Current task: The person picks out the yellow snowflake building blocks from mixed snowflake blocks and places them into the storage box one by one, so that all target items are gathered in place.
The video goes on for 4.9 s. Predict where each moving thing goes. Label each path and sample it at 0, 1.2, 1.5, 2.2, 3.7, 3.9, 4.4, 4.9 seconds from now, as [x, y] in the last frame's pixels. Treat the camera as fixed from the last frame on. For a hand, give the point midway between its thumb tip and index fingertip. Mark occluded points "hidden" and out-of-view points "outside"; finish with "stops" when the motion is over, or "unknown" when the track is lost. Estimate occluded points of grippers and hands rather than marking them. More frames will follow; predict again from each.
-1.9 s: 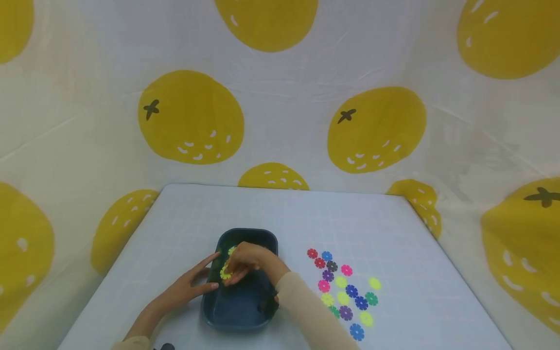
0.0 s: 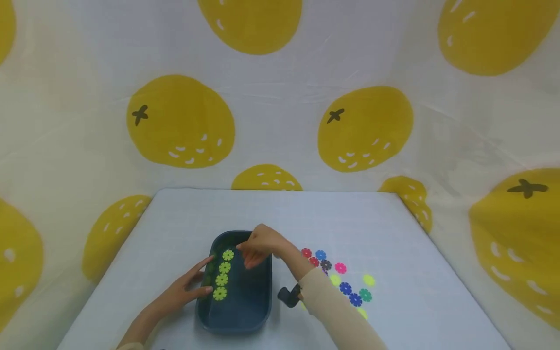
yellow snowflake block: [304, 305] [304, 305] [304, 305] [304, 305] [312, 300] [313, 298] stops
right hand: [238, 257] [306, 309] [306, 308] [305, 307] [307, 306] [309, 303] [314, 300] [314, 301]

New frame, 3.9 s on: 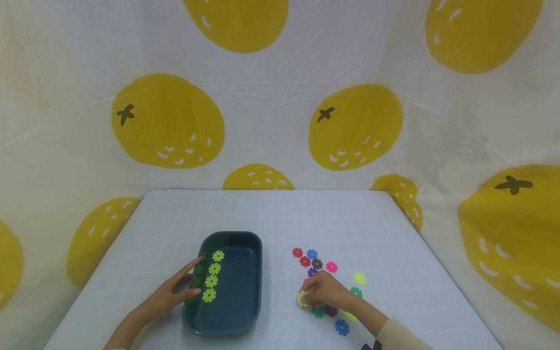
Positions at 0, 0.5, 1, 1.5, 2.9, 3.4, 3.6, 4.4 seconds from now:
yellow snowflake block: [303, 298] [306, 298] [306, 298] [304, 297] [296, 296] [295, 294] [294, 293] [290, 287]
right hand: [300, 303] [304, 300] [305, 301] [303, 298] [294, 298] [291, 297] [290, 296] [285, 289]

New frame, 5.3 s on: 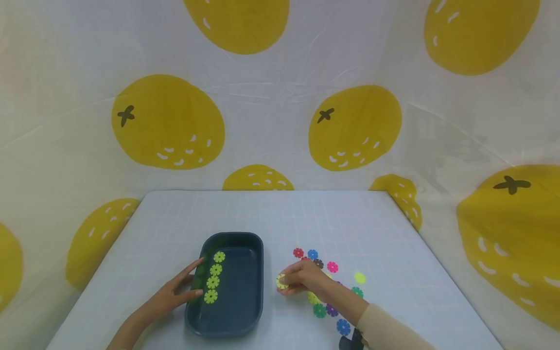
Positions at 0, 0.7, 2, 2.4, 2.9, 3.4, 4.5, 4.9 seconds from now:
yellow snowflake block: [282, 282] [267, 283] [248, 285] [240, 284] [228, 279] [222, 277] [214, 278] [209, 292]
right hand: [276, 282] [260, 283] [240, 286] [232, 285] [221, 282] [216, 279] [208, 279] [204, 293]

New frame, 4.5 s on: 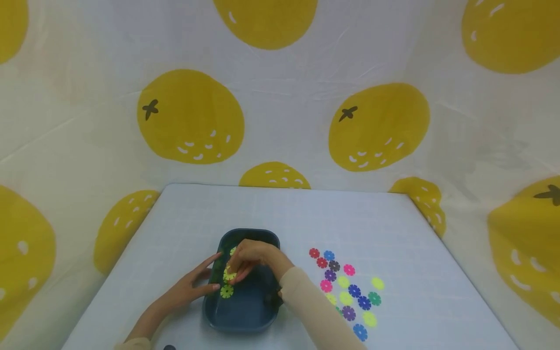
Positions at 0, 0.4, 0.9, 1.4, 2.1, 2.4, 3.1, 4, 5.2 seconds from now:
yellow snowflake block: [230, 274] [226, 288] [223, 307] stops
right hand: [225, 275] [221, 288] [219, 307] [220, 293] [310, 264] [359, 269] [381, 284] stops

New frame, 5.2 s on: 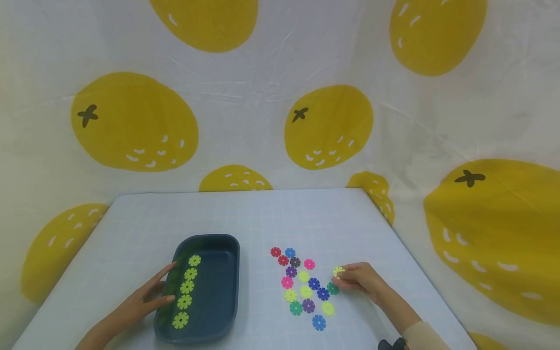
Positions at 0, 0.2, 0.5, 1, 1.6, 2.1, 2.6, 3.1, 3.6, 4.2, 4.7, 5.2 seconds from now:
yellow snowflake block: [339, 272] [339, 272] [338, 274] [335, 275] [333, 276] [329, 275] [313, 270] [307, 270] [297, 265] [289, 268] [277, 270] [269, 272]
right hand: [339, 277] [339, 277] [339, 277] [336, 277] [333, 278] [329, 278] [314, 272] [305, 270] [294, 266] [289, 267] [274, 269] [266, 271]

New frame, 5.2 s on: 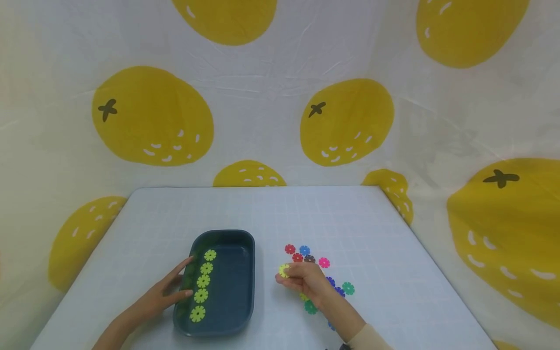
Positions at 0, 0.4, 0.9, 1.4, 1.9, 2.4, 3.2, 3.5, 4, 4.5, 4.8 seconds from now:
yellow snowflake block: [284, 270] [279, 268] [270, 265] [258, 262] [248, 260] [239, 253] [229, 244] [231, 240] [226, 238] [224, 243] [224, 247]
right hand: [282, 269] [276, 267] [265, 264] [255, 261] [243, 259] [235, 251] [227, 242] [228, 239] [225, 239] [222, 243] [222, 247]

